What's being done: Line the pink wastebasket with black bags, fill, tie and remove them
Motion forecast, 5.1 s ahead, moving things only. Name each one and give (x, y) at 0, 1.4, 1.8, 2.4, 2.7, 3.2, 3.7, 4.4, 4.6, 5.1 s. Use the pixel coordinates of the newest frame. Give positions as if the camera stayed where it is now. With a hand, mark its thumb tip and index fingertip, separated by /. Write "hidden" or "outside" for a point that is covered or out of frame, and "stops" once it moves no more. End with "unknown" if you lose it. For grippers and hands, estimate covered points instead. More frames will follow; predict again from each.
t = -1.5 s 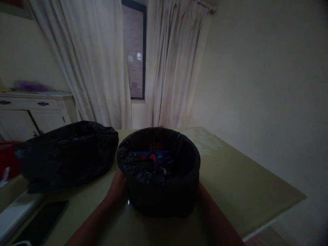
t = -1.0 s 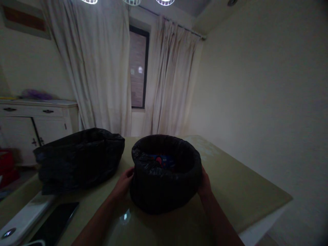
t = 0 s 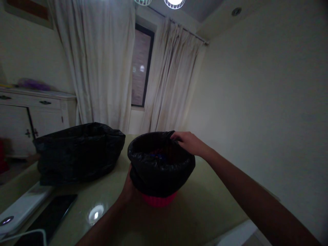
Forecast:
black trash bag with rubbish: (161, 166) (158, 166) (156, 152) (156, 151) (155, 157) (172, 154) (154, 159) (164, 152) (163, 153) (161, 164)
pink plastic wastebasket: (159, 199) (175, 170) (158, 177) stops
left hand: (141, 168)/(142, 158) (145, 169)/(145, 160) (126, 161)/(128, 158) (114, 126)/(111, 120) (137, 144)/(144, 139) unknown
right hand: (177, 142)/(169, 140) (134, 133)/(130, 134) (177, 114)/(169, 114) (220, 141)/(214, 145) (181, 152)/(169, 121) (138, 172)/(131, 157) (166, 161)/(164, 148) (181, 150)/(173, 137) (165, 129)/(163, 132) (146, 151)/(143, 144)

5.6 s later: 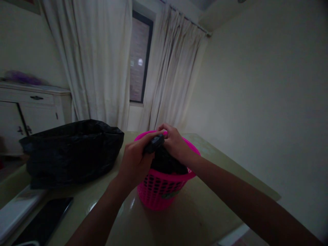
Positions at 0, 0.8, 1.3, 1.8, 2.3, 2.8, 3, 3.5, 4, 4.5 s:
black trash bag with rubbish: (164, 161) (163, 165) (161, 161) (161, 161) (160, 159) (155, 156) (154, 155) (153, 155) (159, 157) (164, 155)
left hand: (153, 144)/(163, 133) (151, 138)/(159, 132) (157, 140)/(160, 136) (160, 142)/(160, 140) (153, 132)/(156, 143) (140, 126)/(136, 141) (144, 128)/(138, 144) (144, 127)/(140, 143) (132, 126)/(130, 139) (151, 135)/(147, 124)
right hand: (148, 138)/(155, 135) (160, 156)/(153, 125) (162, 136)/(154, 128) (165, 142)/(159, 138) (165, 141)/(161, 139) (175, 152)/(168, 144) (152, 167)/(153, 145) (162, 160)/(164, 159) (192, 178)/(207, 177) (165, 144)/(162, 143)

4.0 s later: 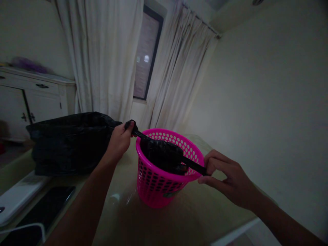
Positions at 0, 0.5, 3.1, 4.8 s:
black trash bag with rubbish: (164, 154) (167, 154) hidden (211, 175)
empty black trash bag: (73, 144) (73, 144) (201, 154) (167, 162)
left hand: (138, 122)/(135, 135) (157, 133)/(154, 121) (147, 122)/(144, 112) (140, 167)/(142, 160)
right hand: (197, 178)/(212, 178) (170, 143)/(167, 141) (214, 164)/(215, 150) (187, 170)/(184, 166)

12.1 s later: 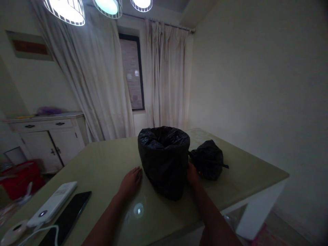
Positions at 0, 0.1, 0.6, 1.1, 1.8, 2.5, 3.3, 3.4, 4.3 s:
black trash bag with rubbish: (209, 161) (209, 161) (209, 161) (209, 161) (209, 161) (210, 158) (174, 122) (161, 133) (154, 150)
empty black trash bag: (165, 161) (165, 161) (165, 161) (166, 159) (157, 123) (109, 122) (89, 163) stops
left hand: (140, 174)/(142, 169) (140, 174)/(142, 169) (129, 168)/(131, 162) (166, 137)/(162, 139) (141, 76)/(136, 80) (92, 127)/(69, 115) (124, 174)/(121, 163) (130, 179)/(132, 167) (143, 142)/(148, 139)
right hand: (182, 164)/(179, 162) (182, 164)/(179, 162) (181, 164)/(178, 163) (183, 165)/(179, 164) (183, 166)/(178, 165) (199, 163)/(207, 154) (187, 101)/(186, 93) (167, 112)/(164, 105) (157, 144)/(152, 141)

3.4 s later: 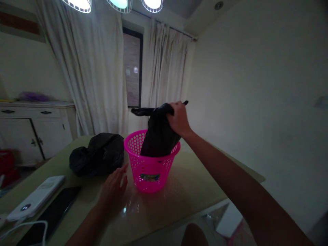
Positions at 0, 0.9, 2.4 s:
black trash bag with rubbish: (161, 133) (154, 148) (147, 145)
left hand: (124, 175)/(127, 164) (143, 139)/(149, 137) (140, 131)/(142, 130)
right hand: (169, 113)/(166, 107) (157, 142)/(152, 140) (157, 135)/(156, 138)

